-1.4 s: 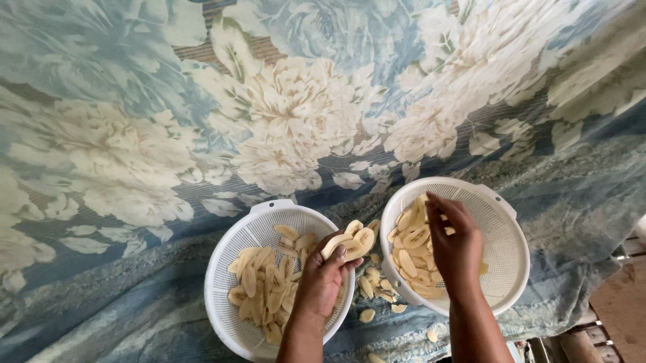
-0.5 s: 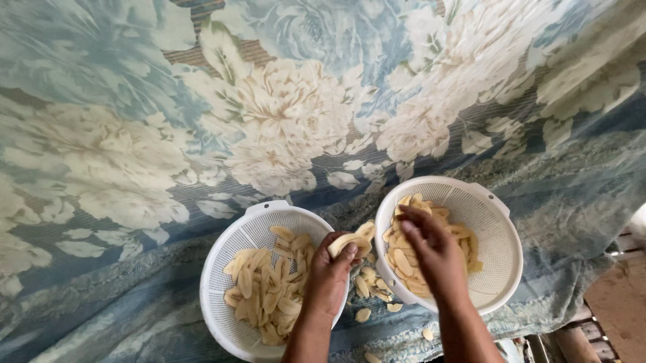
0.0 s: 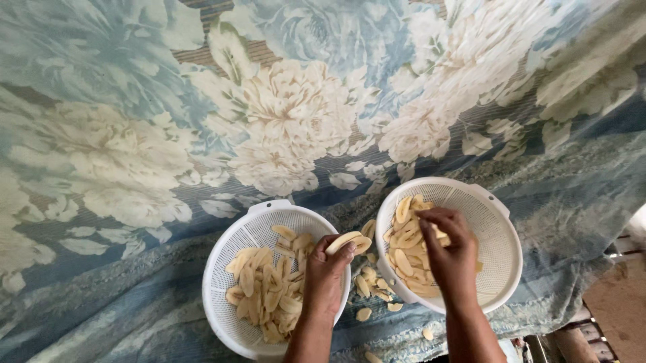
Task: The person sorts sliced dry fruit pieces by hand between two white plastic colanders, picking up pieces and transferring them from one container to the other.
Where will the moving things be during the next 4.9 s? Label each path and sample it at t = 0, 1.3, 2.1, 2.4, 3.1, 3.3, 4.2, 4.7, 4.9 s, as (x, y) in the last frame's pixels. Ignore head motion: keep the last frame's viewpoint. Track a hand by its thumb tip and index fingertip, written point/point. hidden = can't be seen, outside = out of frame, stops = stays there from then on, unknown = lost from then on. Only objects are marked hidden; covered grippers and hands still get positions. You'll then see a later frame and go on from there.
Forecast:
bunch of banana slices: hidden hidden (319, 288) (315, 283) (328, 245) (332, 247) (340, 248) (351, 244) (355, 246)
single banana slice: hidden hidden hidden hidden (350, 241) (373, 224) hidden hidden hidden
left hand: (352, 245)/(350, 238) (271, 265)/(285, 253) (323, 307)/(315, 286) (319, 297)/(311, 289) (330, 249)/(328, 235) (334, 248)/(335, 237) (338, 252)/(341, 233) (352, 254)/(354, 237) (351, 256)/(355, 237)
right hand: (419, 223)/(416, 215) (456, 215)/(456, 204) (444, 223)/(440, 212) (425, 229)/(421, 221) (363, 253)/(362, 242) (397, 234)/(391, 226) (394, 236)/(384, 235) (366, 258)/(367, 243) (379, 255)/(377, 245)

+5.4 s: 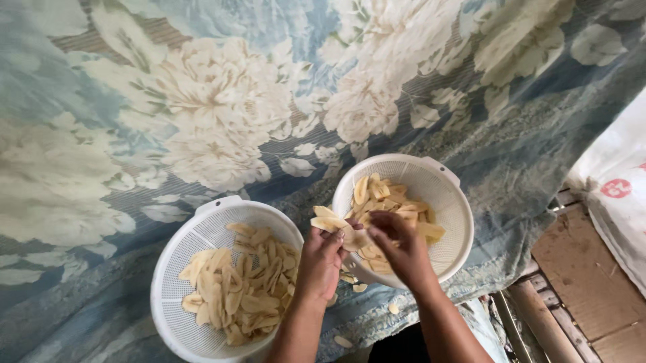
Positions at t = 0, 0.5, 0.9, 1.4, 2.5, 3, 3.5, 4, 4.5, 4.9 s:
bunch of banana slices: (334, 224) (331, 222) (328, 224) (327, 229) (313, 232) (312, 230) (316, 226) (327, 231) (337, 229) (356, 228)
left hand: (342, 231)/(340, 217) (348, 233)/(340, 220) (351, 233)/(338, 220) (351, 240)/(341, 230) (335, 245)/(325, 231) (331, 242)/(323, 226) (337, 236)/(327, 223) (332, 251)/(335, 219) (343, 243)/(340, 222) (352, 241)/(354, 237)
right hand: (372, 231)/(375, 217) (380, 231)/(376, 226) (374, 235)/(367, 231) (362, 243)/(353, 233) (337, 258)/(330, 235) (361, 234)/(357, 228) (351, 238)/(347, 225) (378, 222)/(371, 211) (351, 238)/(349, 228) (367, 229)/(366, 215)

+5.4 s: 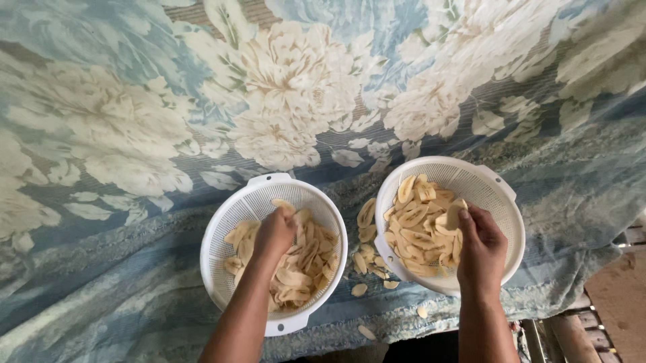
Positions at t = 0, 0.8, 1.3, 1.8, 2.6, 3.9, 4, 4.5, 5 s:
bunch of banana slices: hidden (296, 226) (368, 231) (363, 242) (373, 227) hidden hidden hidden hidden
left hand: (299, 218)/(290, 217) (299, 220)/(294, 209) (358, 219)/(368, 209) (358, 225)/(375, 213) (365, 215)/(376, 193) (254, 238)/(265, 222) (253, 235)/(263, 226) (247, 243)/(255, 238) (259, 219)/(260, 209)
right hand: (462, 213)/(459, 206) (437, 222)/(439, 211) (381, 232)/(380, 217) (422, 223)/(425, 210) (387, 242)/(393, 227) (432, 227)/(433, 214) (430, 227)/(431, 215) (426, 230)/(426, 219) (388, 237)/(386, 227)

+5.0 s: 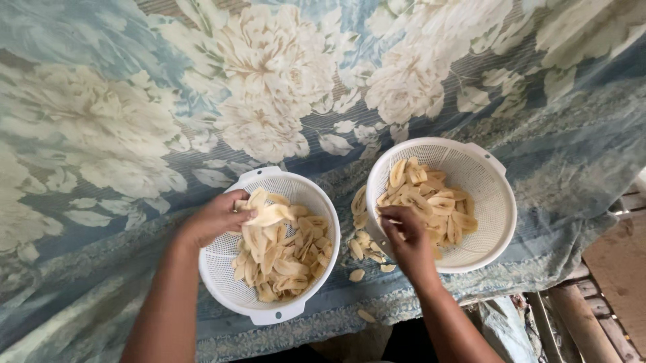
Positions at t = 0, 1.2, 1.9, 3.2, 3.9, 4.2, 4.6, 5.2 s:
bunch of banana slices: (262, 214) (322, 213) (323, 193) (310, 192) (324, 210) (339, 217) (352, 221) (374, 199)
left hand: (256, 212)/(258, 203) (309, 209)/(317, 194) (316, 209)/(325, 196) (301, 210)/(295, 198) (335, 217)/(333, 205) (343, 225)/(342, 214) (355, 228)/(357, 216) (371, 205)/(375, 201)
right hand: (383, 223)/(381, 213) (410, 186)/(401, 174) (328, 219)/(337, 197) (375, 219)/(368, 202) (365, 212)/(365, 197) (418, 192)/(423, 184) (399, 204)/(395, 191) (438, 189)/(443, 173)

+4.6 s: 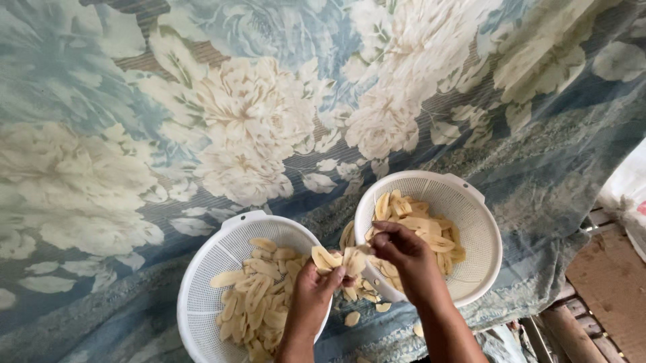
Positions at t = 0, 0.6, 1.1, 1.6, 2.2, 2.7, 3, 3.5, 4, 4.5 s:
bunch of banana slices: (338, 260) (356, 236) (367, 233) (372, 242) (373, 240) (368, 238) (359, 239) (368, 242) (372, 241) (378, 241)
left hand: (342, 267)/(342, 255) (354, 242)/(357, 237) (354, 245)/(369, 239) (363, 250)/(374, 238) (357, 240)/(368, 228) (350, 242)/(355, 225) (356, 244)/(362, 229) (385, 258)/(373, 234) (380, 254)/(367, 228) (383, 252)/(376, 237)
right hand: (380, 238)/(375, 226) (414, 221)/(416, 205) (368, 263)/(370, 245) (400, 236)/(399, 223) (427, 220)/(422, 216) (394, 238)/(394, 226) (401, 237)/(399, 231) (397, 241)/(395, 233) (396, 243)/(394, 235) (422, 232)/(420, 225)

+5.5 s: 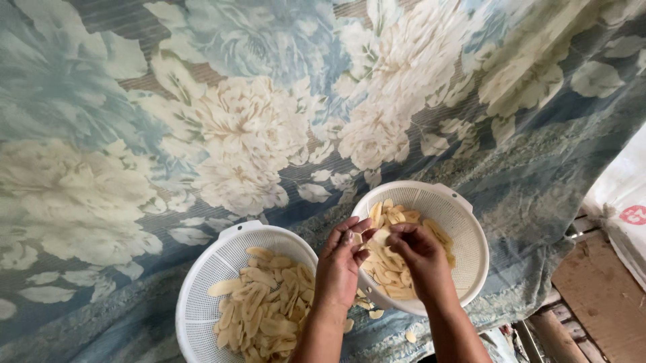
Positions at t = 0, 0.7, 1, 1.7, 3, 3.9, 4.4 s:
bunch of banana slices: hidden hidden hidden (261, 298) (306, 252) (315, 239) (323, 255)
left hand: (349, 233)/(356, 218) (290, 243)/(293, 238) (269, 275)/(264, 265) (270, 310)/(251, 290) (295, 251)/(296, 238) (307, 254)/(326, 245) (296, 254)/(322, 243)
right hand: (394, 238)/(392, 230) (407, 226)/(402, 214) (404, 228)/(397, 221) (388, 232)/(385, 227) (326, 269)/(327, 241) (324, 264)/(325, 249) (328, 256)/(335, 250)

